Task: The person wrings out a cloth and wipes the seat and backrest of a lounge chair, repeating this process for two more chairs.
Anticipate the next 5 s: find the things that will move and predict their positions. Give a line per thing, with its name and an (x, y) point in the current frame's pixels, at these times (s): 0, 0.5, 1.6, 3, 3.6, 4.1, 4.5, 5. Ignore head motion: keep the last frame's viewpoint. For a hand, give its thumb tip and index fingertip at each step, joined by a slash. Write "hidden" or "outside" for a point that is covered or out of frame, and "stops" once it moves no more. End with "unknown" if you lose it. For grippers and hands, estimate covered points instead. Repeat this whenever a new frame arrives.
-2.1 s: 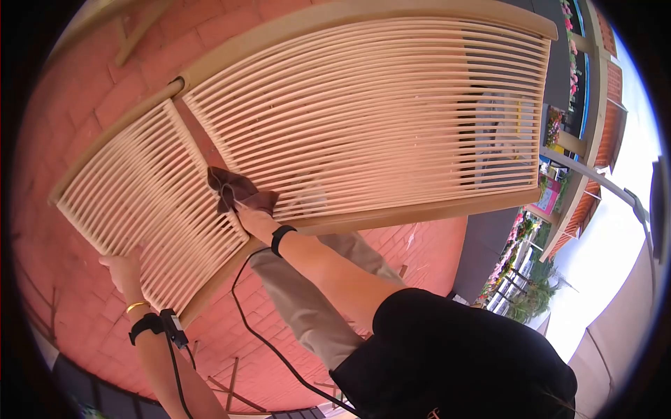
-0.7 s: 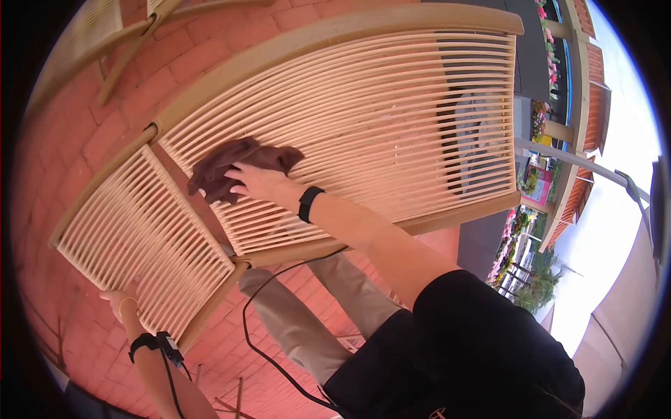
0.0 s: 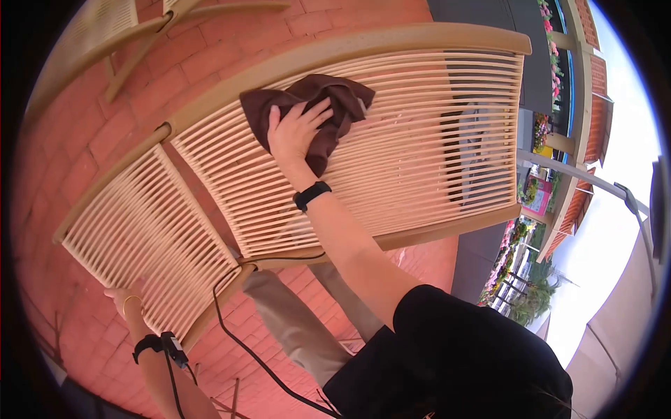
dark brown cloth: (309, 115) (231, 156) (205, 144) (165, 116) (69, 257) (112, 240) (155, 258) (189, 270)
left hand: (137, 280)/(112, 290) (141, 277)/(116, 289) (139, 277)/(113, 286) (140, 280)/(117, 283) (142, 280)/(114, 280) (141, 282)/(116, 282) (127, 296)/(126, 293) (119, 300)/(125, 284)
right hand: (274, 108)/(308, 99) (241, 169)/(229, 152) (196, 172)/(189, 162) (166, 152)/(151, 133) (88, 266)/(75, 255) (125, 268)/(110, 244) (160, 285)/(145, 261) (193, 298)/(184, 282)

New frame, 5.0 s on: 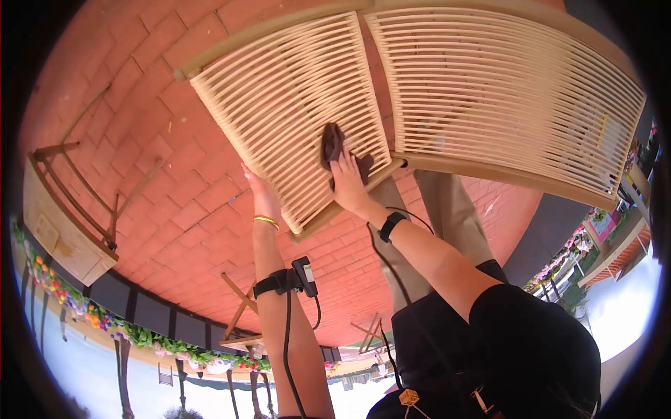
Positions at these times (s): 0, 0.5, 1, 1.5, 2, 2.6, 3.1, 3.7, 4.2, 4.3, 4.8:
dark brown cloth: (340, 151) (391, 151) (356, 230) hidden (627, 312) (628, 301) (645, 245) hidden hidden hidden hidden
left hand: (244, 168)/(250, 154) (245, 166)/(250, 153) (280, 197)/(271, 176) unknown
right hand: (333, 182)/(331, 162) (375, 177)/(388, 152) (372, 249)/(353, 223) unknown

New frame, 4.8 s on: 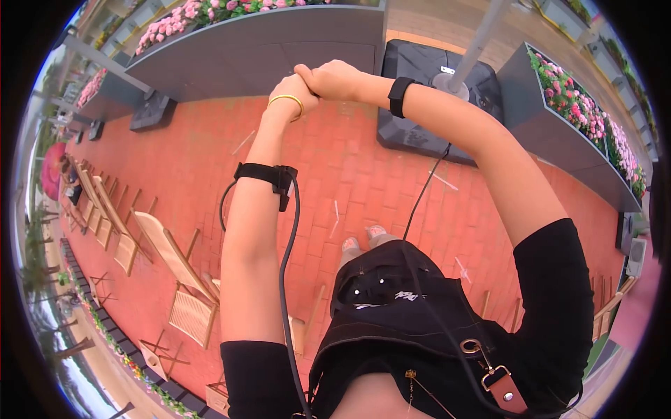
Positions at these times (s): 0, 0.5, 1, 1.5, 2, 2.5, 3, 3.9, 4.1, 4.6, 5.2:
dark brown cloth: (309, 149) (316, 173) (321, 194) (282, 320) outside outside outside (161, 386) (149, 367) (125, 329) (125, 238)
left hand: (318, 98)/(308, 92) (327, 103)/(319, 101) (312, 188)/(311, 178) (290, 336)/(283, 329) outside outside outside (163, 392)/(160, 390) (148, 372)/(146, 370) (118, 325)/(116, 321) (119, 226)/(117, 218)
right hand: (312, 85)/(309, 74) (319, 93)/(319, 89) (320, 198)/(322, 179) (277, 310)/(272, 305) outside outside outside (164, 386)/(162, 384) (153, 367)/(151, 365) (136, 338)/(135, 336) (128, 232)/(124, 225)

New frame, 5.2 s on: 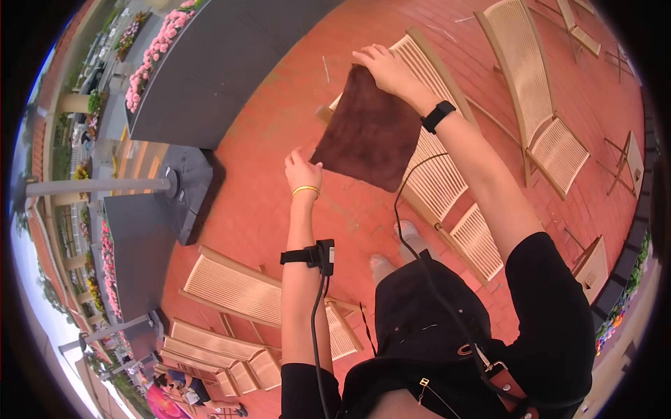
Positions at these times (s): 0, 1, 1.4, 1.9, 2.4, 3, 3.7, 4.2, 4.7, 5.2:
dark brown cloth: (368, 131) (425, 215) (373, 128) (439, 221) (381, 93) (445, 202) (416, 158) (383, 135) (415, 128) (377, 84)
left hand: (322, 166)/(307, 152) (336, 98)/(338, 98) (330, 94)/(328, 98) (329, 95)/(316, 90) (324, 95)/(313, 104) (323, 98)/(308, 103) (333, 102)/(319, 111) (326, 108)/(317, 116) (336, 105)/(322, 116) (336, 106)/(326, 116)
right hand: (375, 73)/(361, 62) (418, 197)/(428, 200) (328, 116)/(347, 105) (431, 212)/(439, 218) (347, 96)/(360, 83) (444, 186)/(449, 194) (398, 139)/(402, 141) (344, 114)/(356, 112) (405, 117)/(414, 118) (356, 61)/(378, 71)

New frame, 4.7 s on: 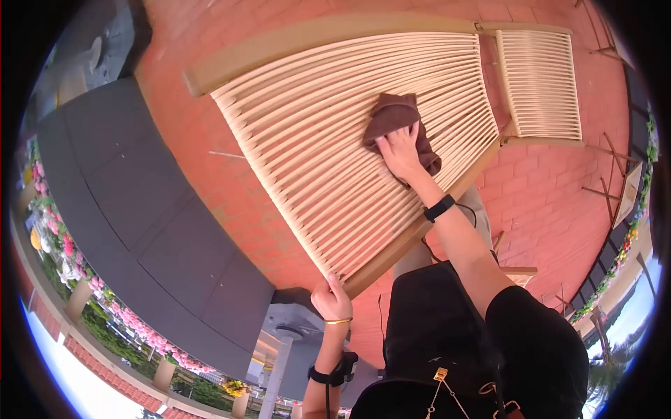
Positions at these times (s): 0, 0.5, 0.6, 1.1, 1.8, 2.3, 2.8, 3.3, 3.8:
dark brown cloth: (399, 131) (317, 199) (315, 187) (419, 134) (442, 98) (287, 81) (476, 62) (455, 109) (422, 120)
left hand: (330, 273)/(336, 288) (330, 272)/(336, 279) (330, 272)/(336, 277) (292, 245)/(286, 224) (218, 136)/(232, 129) (219, 152)/(230, 142) (223, 142)/(235, 132) (213, 146)/(228, 135) (214, 143)/(225, 135)
right hand: (376, 138)/(379, 117) (260, 227)/(286, 179) (266, 238)/(269, 188) (389, 131)/(405, 116) (437, 70)/(448, 76) (280, 129)/(264, 95) (474, 49)/(481, 49) (444, 99)/(452, 97) (386, 135)/(401, 113)

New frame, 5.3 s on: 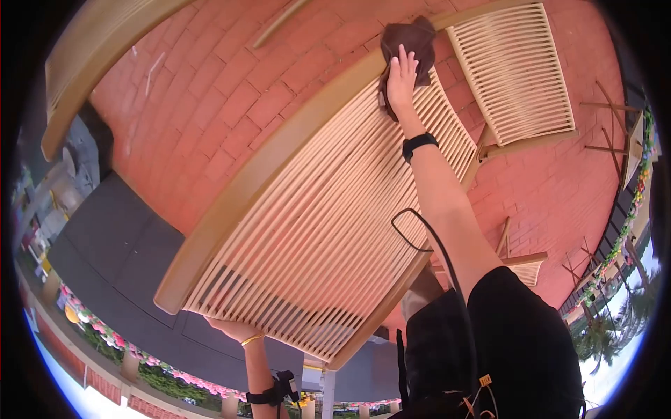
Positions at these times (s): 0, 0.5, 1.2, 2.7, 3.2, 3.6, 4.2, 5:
dark brown cloth: (407, 58) (209, 240) (334, 255) (492, 114) (564, 81) (458, 102) (492, 95) (531, 33)
left hand: (204, 313)/(207, 291) (213, 304)/(209, 288) (205, 306)/(213, 282) (295, 184)/(236, 182) (362, 114)/(319, 81) (363, 97)/(334, 86) stops
right hand: (394, 59)/(400, 45) (172, 315)/(154, 285) (308, 268)/(322, 226) (483, 132)/(485, 111) (561, 83)/(577, 85) (453, 118)/(460, 98) (500, 111)/(509, 88) (526, 35)/(544, 23)

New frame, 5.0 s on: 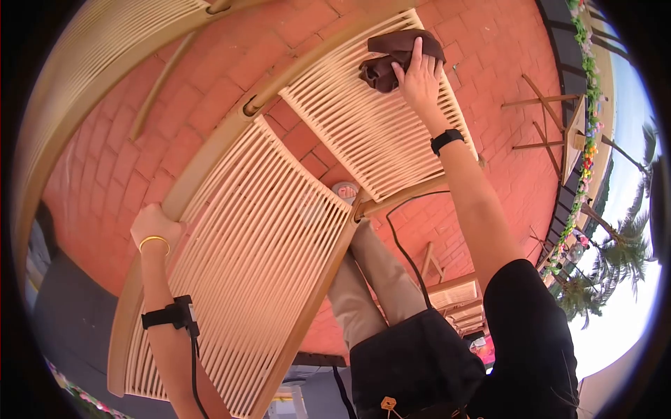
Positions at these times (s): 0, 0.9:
dark brown cloth: (399, 58) (311, 61)
right hand: (394, 63)/(419, 38) (302, 91)/(298, 63)

